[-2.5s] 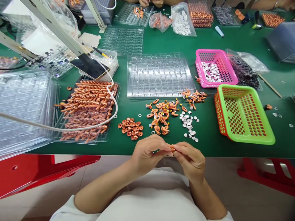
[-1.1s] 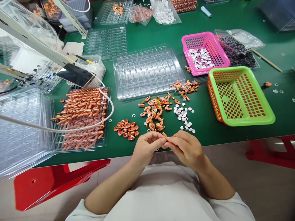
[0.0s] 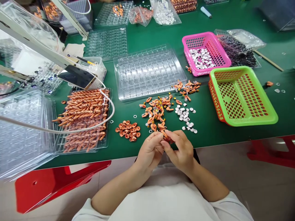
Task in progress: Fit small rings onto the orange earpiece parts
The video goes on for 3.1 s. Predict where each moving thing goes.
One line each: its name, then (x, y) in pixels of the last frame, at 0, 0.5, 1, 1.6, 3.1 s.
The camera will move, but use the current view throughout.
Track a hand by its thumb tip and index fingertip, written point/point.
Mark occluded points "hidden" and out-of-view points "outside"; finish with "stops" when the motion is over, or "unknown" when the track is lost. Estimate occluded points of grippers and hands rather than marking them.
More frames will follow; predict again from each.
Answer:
orange earpiece with wired components: (165, 136) (166, 135) (167, 138) (167, 138) (168, 148)
left hand: (163, 134)/(163, 138) (164, 135)/(164, 138) (166, 138)/(165, 137) (166, 138)/(164, 140) (172, 155)/(169, 141)
right hand: (165, 141)/(165, 132) (168, 142)/(165, 132) (171, 142)/(165, 132) (168, 143)/(165, 133) (172, 152)/(165, 144)

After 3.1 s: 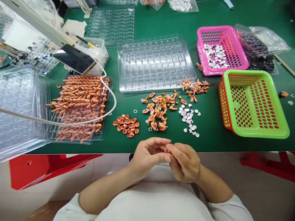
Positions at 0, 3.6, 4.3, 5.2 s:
orange earpiece with wired components: (169, 151) hidden hidden (177, 144)
left hand: (171, 159)/(169, 143) (155, 134)/(162, 128) (164, 129)/(167, 129) (170, 142)/(171, 139)
right hand: (172, 156)/(166, 147) (200, 177)/(194, 180) (172, 133)/(170, 134) (183, 148)/(176, 144)

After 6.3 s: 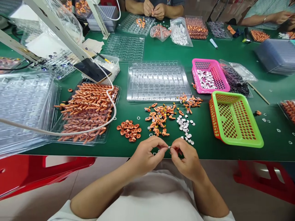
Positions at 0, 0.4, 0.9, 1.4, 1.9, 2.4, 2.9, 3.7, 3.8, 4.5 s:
orange earpiece with wired components: (170, 149) (168, 153) (166, 156) (168, 157) (172, 157) (171, 157) (166, 154) (173, 153) (173, 153) (184, 150)
round orange earpiece cap: hidden hidden hidden hidden hidden hidden (164, 140) (166, 145) (166, 145) (160, 142)
left hand: (166, 148)/(167, 150) (164, 152)/(165, 155) (162, 154)/(162, 157) (160, 148)/(161, 151) (140, 132)/(146, 129) (139, 127)/(140, 130) (166, 137)/(168, 137) (167, 147)/(169, 142) (167, 147)/(170, 142) (159, 144)/(161, 140)
right hand: (173, 150)/(173, 153) (171, 153)/(172, 157) (169, 155)/(170, 159) (170, 155)/(171, 160) (174, 154)/(175, 159) (174, 155)/(175, 160) (169, 157)/(165, 157) (176, 153)/(176, 155) (176, 153)/(175, 155) (187, 150)/(186, 151)

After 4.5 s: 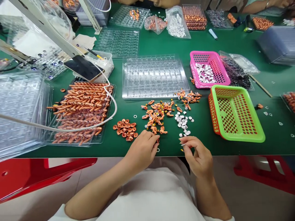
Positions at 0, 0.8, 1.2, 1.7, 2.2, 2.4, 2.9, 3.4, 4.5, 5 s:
orange earpiece with wired components: (183, 147) (193, 147) (189, 146) (182, 146) (165, 147) (164, 149) (169, 151) (167, 146) (166, 146) (167, 150)
small white disc: hidden hidden hidden (181, 136) (165, 131) (162, 133) (161, 139) (164, 143) hidden hidden
left hand: (157, 143)/(160, 138) (181, 125)/(177, 128) (180, 125)/(178, 127) (182, 138)/(180, 140) (167, 135)/(167, 133) (166, 138)/(165, 134) (164, 141)/(162, 138) (164, 146)/(166, 143) (164, 147)/(168, 145) (165, 147)/(167, 148)
right hand: (186, 147)/(185, 149) (196, 147)/(196, 150) (193, 146)/(192, 149) (186, 145)/(185, 148) (168, 149)/(164, 149) (167, 151)/(162, 152) (172, 149)/(171, 152) (169, 142)/(170, 149) (168, 144)/(170, 148) (169, 148)/(167, 143)

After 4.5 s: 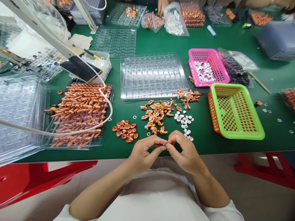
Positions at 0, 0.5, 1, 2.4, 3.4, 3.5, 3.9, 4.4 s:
orange earpiece with wired components: (166, 147) (167, 150) (167, 155) (168, 151) (167, 151) (166, 151) (162, 153) (167, 148)
round orange earpiece cap: hidden hidden (155, 140) (155, 139) (161, 140) (161, 139) (157, 138) (162, 145)
left hand: (164, 147)/(167, 146) (165, 147)/(167, 149) (166, 152)/(168, 154) (154, 141)/(155, 141) (162, 141)/(163, 140) (161, 138)/(161, 137) (159, 141)/(161, 135) (163, 148)/(165, 143)
right hand: (168, 145)/(170, 149) (169, 149)/(167, 144) (168, 154)/(166, 152) (170, 151)/(169, 152) (169, 153)/(167, 152) (168, 153)/(166, 151) (164, 155)/(162, 154) (169, 146)/(168, 148)

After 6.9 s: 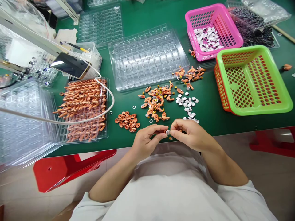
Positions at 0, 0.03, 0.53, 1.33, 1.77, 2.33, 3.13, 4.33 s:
right hand: (171, 132)/(174, 136) (171, 132)/(173, 136) (171, 133)/(173, 137) (169, 132)/(171, 137) (167, 133)/(170, 138) (169, 134)/(171, 138) (168, 133)/(170, 139) (167, 133)/(163, 136)

